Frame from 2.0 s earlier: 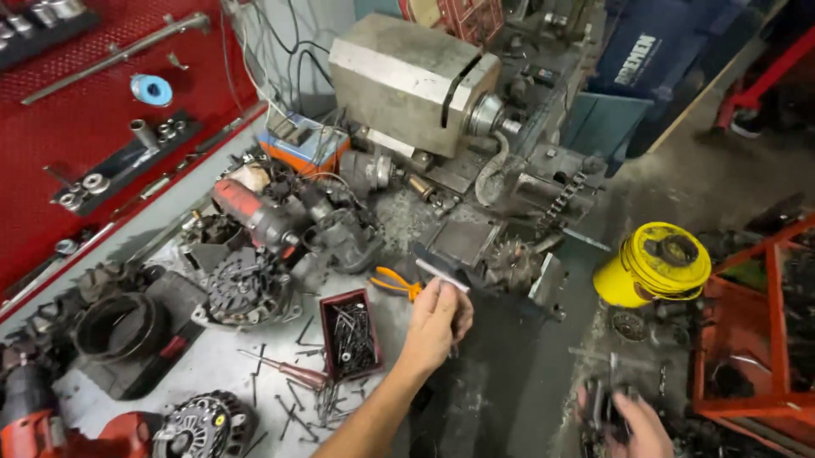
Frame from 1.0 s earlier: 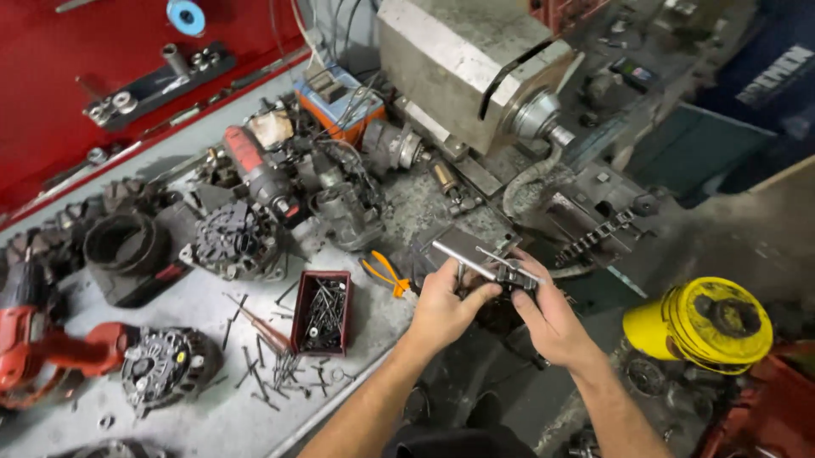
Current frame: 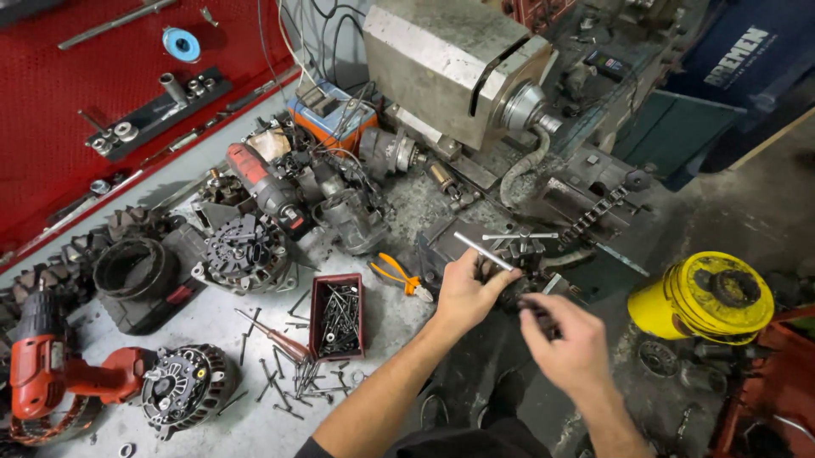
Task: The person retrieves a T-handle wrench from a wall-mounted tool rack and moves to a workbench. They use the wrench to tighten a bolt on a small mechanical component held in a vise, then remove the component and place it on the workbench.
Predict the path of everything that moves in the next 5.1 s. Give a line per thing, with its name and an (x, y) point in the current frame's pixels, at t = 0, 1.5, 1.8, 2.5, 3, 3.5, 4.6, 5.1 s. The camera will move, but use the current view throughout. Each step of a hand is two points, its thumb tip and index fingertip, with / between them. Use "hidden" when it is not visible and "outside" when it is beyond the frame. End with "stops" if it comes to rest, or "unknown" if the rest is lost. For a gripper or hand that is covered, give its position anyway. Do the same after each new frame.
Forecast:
silver T-handle socket wrench: (481, 258) (577, 345) (586, 295) (581, 299) (568, 297) (560, 289) (584, 296) (573, 289)
small metal bearing puller with crossbar: (525, 252) (522, 265) (541, 285) (537, 282) (526, 281) (522, 279) (533, 284) (533, 286)
left hand: (515, 272)/(498, 263) (528, 299)/(523, 249) (532, 299)/(539, 272) (525, 308)/(539, 273) (522, 302)/(522, 276) (524, 304)/(524, 273) (523, 306)/(526, 270) (517, 303)/(534, 266)
right hand: (528, 308)/(532, 290) (557, 373)/(557, 361) (558, 310)/(561, 293) (550, 305)/(552, 294) (537, 307)/(540, 295) (535, 298)/(537, 287) (555, 312)/(558, 296) (546, 301)/(550, 286)

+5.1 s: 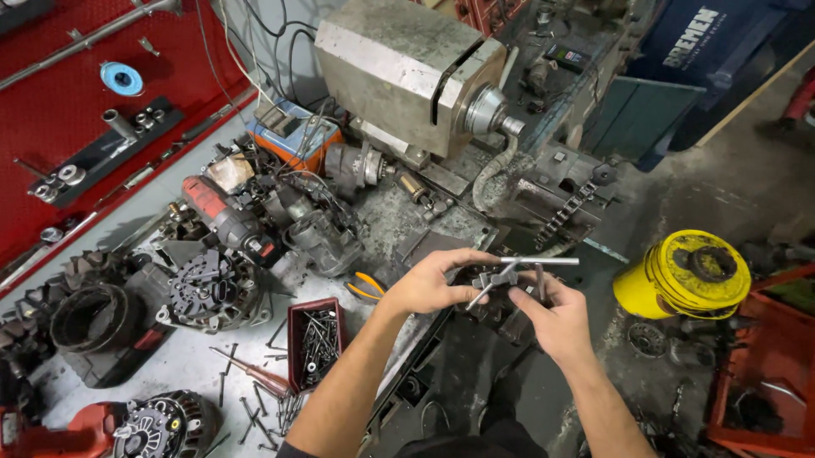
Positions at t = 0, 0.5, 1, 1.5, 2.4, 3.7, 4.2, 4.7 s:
silver T-handle socket wrench: (540, 279) (554, 273) (532, 274) (529, 266) (533, 260) (553, 256) (555, 262) (547, 262)
small metal bearing puller with crossbar: (499, 281) (501, 265) (502, 274) (493, 266) (485, 263) (483, 278) stops
left hand: (483, 302)/(496, 262) (488, 288)/(495, 261) (488, 296)/(490, 266) (480, 293)/(485, 260) (473, 301)/(492, 248) (471, 306)/(488, 268) stops
right hand: (516, 294)/(518, 278) (534, 285)/(529, 278) (515, 293)/(515, 275) (512, 285)/(509, 279) (512, 280)/(510, 267) (566, 251)/(561, 233) (566, 257)/(564, 254) (557, 256)/(552, 250)

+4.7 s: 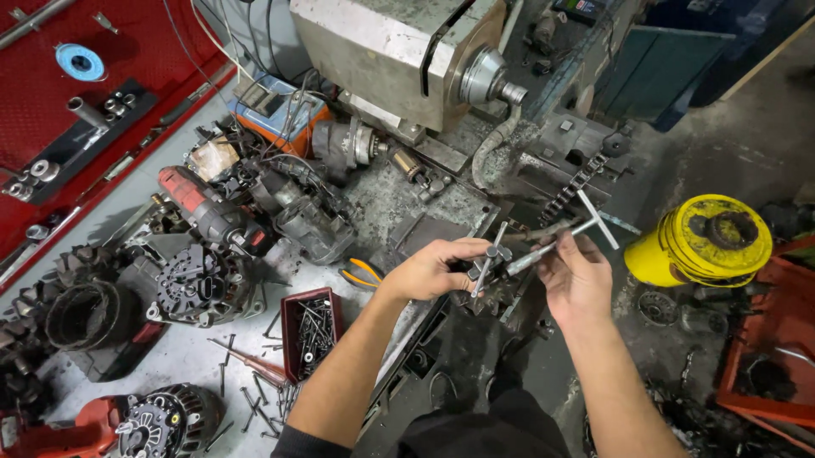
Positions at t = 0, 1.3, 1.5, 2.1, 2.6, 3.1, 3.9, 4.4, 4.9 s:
silver T-handle socket wrench: (556, 243) (552, 238) (561, 243) (555, 241) (547, 243) (547, 238) (546, 246) (543, 248) (538, 242)
right hand: (567, 237)/(562, 231) (552, 238)/(550, 234) (556, 233)/(554, 230) (546, 249)/(543, 238) (542, 245)/(545, 237) (541, 236)/(535, 232) (543, 244)/(538, 237) (536, 253)/(530, 245) (539, 248)/(531, 239)

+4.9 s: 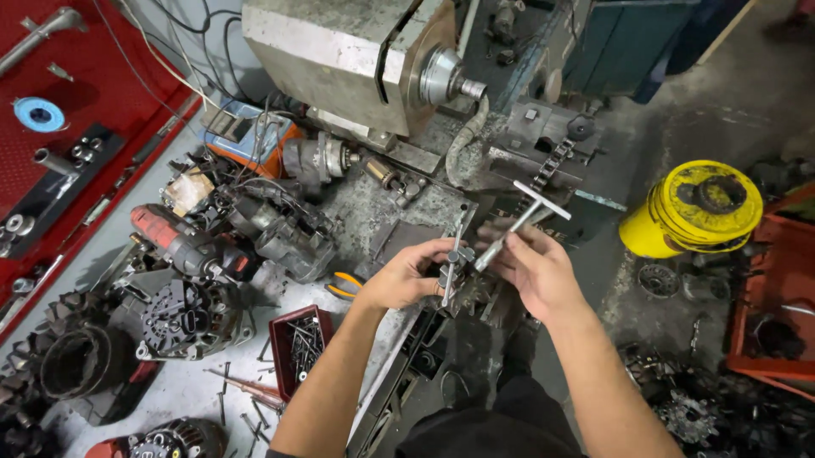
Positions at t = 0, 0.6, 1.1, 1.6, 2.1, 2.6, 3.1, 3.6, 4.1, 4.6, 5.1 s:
silver T-handle socket wrench: (511, 232) (520, 235) (524, 243) (519, 237) (515, 220) (522, 227) (511, 219) (508, 212) (509, 217) (507, 222) (514, 221)
right hand: (511, 237)/(504, 229) (513, 237)/(511, 230) (518, 244)/(520, 233) (526, 235)/(517, 231) (514, 225)/(506, 222) (509, 223)/(507, 225) (505, 225)/(501, 216) (501, 218)/(500, 213) (501, 224)/(498, 221) (504, 225)/(500, 223) (505, 224)/(554, 180)

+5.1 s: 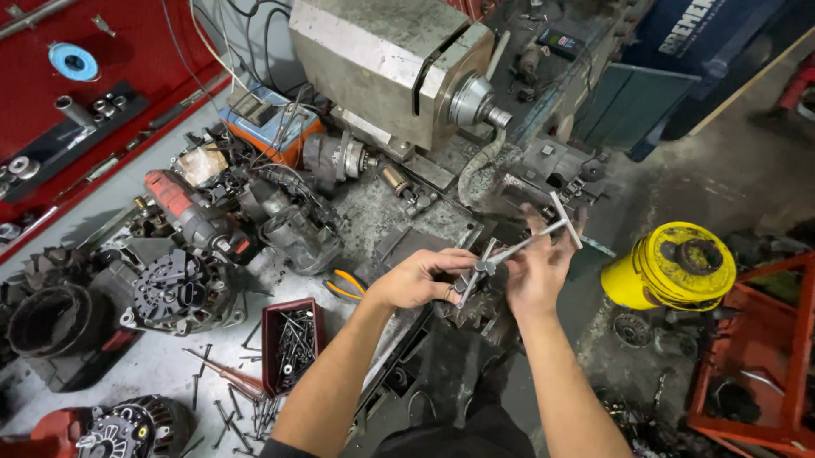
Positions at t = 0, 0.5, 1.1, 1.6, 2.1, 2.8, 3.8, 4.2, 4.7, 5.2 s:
silver T-handle socket wrench: (530, 240) (530, 242) (537, 249) (534, 258) (532, 256) (517, 248) (513, 238) (527, 238) (518, 230) (514, 227)
left hand: (458, 304)/(476, 266) (457, 303)/(478, 268) (454, 303)/(483, 272) (457, 305)/(484, 276) (459, 311)/(485, 275) (448, 308)/(478, 271) (455, 301)/(473, 270) (457, 299)/(476, 271) (456, 288)/(472, 255) (457, 287)/(472, 255)
right hand: (522, 242)/(574, 208) (572, 222)/(573, 210) (588, 245)/(573, 219) (566, 230)/(550, 224) (566, 232)/(568, 246) (547, 229)/(537, 212) (519, 233)/(511, 229) (532, 232)/(518, 223) (522, 228)/(514, 228) (513, 228)/(513, 228)

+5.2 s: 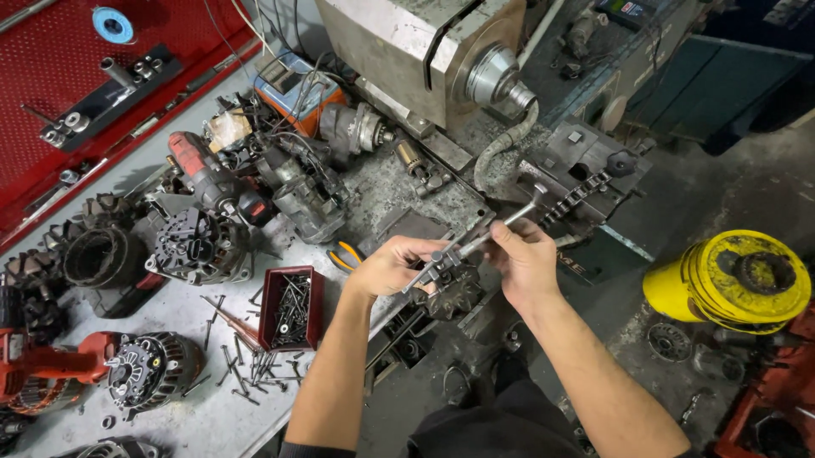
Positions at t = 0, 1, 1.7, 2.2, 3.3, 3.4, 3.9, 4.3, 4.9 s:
silver T-handle socket wrench: (500, 226) (510, 224) (499, 225) (520, 230) (507, 239) (505, 241) (507, 256) (508, 259) (514, 256)
left hand: (436, 282)/(455, 251) (437, 281)/(457, 247) (437, 282)/(457, 243) (435, 285)/(452, 244) (431, 280)/(451, 243) (432, 283)/(451, 246) (428, 287)/(444, 260) (426, 296)/(432, 282) (447, 294)/(455, 259)
right hand: (500, 227)/(500, 227) (506, 223)/(504, 223) (504, 222)/(497, 216) (519, 229)/(517, 223) (514, 237)/(513, 231) (505, 238)/(518, 219) (558, 233)/(556, 210) (549, 247)/(538, 232) (555, 245)/(552, 226)

